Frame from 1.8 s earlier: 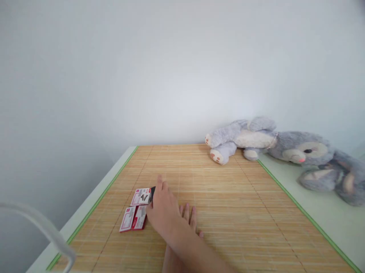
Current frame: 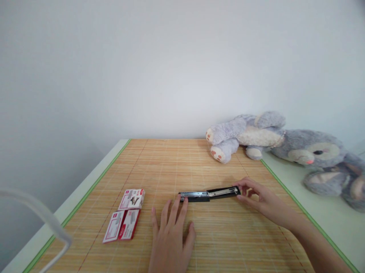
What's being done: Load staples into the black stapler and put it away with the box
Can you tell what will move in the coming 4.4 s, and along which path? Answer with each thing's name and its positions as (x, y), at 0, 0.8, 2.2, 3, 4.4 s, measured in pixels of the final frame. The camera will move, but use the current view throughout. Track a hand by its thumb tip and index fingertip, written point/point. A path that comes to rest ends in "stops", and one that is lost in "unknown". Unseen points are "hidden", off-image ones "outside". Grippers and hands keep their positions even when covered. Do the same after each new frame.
red and white staple box: (129, 224) (181, 233) (200, 229) (205, 228) (206, 232)
left hand: (186, 223)/(189, 200) (174, 244)/(184, 225) (183, 239)/(189, 224) (184, 241)/(188, 224) (182, 205)/(183, 195)
right hand: (238, 195)/(235, 190) (217, 231)/(212, 223) (205, 231)/(201, 233) (215, 231)/(213, 233) (207, 222)/(200, 219)

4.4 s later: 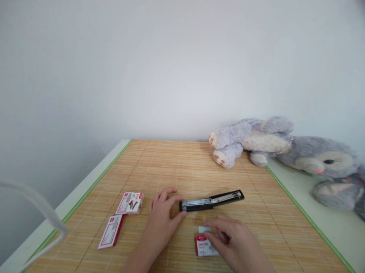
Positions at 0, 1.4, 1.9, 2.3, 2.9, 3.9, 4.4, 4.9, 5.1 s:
black stapler: (211, 202) (222, 222) (220, 223) (224, 222) (204, 222) stops
strip of silver staples: (205, 229) (202, 223) (201, 222) (201, 222) (201, 222) hidden hidden hidden hidden
left hand: (182, 211)/(184, 201) (190, 233)/(193, 219) (188, 231)/(192, 219) (189, 230)/(192, 219) (190, 233)/(194, 219) (188, 231)/(192, 217) (188, 226)/(193, 208) (189, 225)/(195, 212) (189, 226)/(194, 211)
right hand: (208, 232)/(201, 228) (215, 230)/(209, 230) (227, 224)/(223, 217) (261, 225)/(252, 212) (214, 222)/(208, 215) (207, 230)/(198, 216) (198, 227)/(193, 211) (195, 225)/(191, 220) (198, 226)/(192, 211)

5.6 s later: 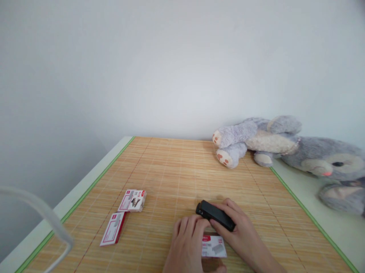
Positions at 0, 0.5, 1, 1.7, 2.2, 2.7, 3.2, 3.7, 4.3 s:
black stapler: (216, 215) (218, 215) (214, 224) (216, 227) stops
red and white staple box: (213, 246) (185, 220) (196, 226) (205, 236) (204, 237) (204, 237) (204, 237) hidden hidden
white staple box with pink-bordered label: (125, 200) (125, 200) (125, 200) (125, 200) (126, 201) (134, 200) (199, 235) (206, 238) (204, 238)
left hand: outside/(213, 231) (187, 232)/(186, 204) (195, 250)/(197, 210) (208, 266)/(208, 220) (130, 208)/(132, 185) (135, 211)/(135, 186) (200, 253)/(208, 224) (208, 259)/(214, 227) (135, 238)/(128, 205)
right hand: (214, 219)/(209, 208) (216, 219)/(212, 205) (225, 260)/(216, 220) (222, 260)/(217, 230) (226, 262)/(220, 222) (226, 264)/(219, 222) (226, 262)/(218, 224) (222, 259)/(216, 232) (224, 263)/(218, 226)

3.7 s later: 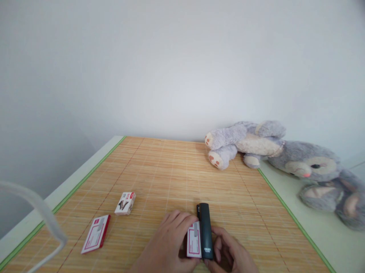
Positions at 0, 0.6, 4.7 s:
left hand: (195, 259)/(202, 227) (120, 242)/(115, 207) unknown

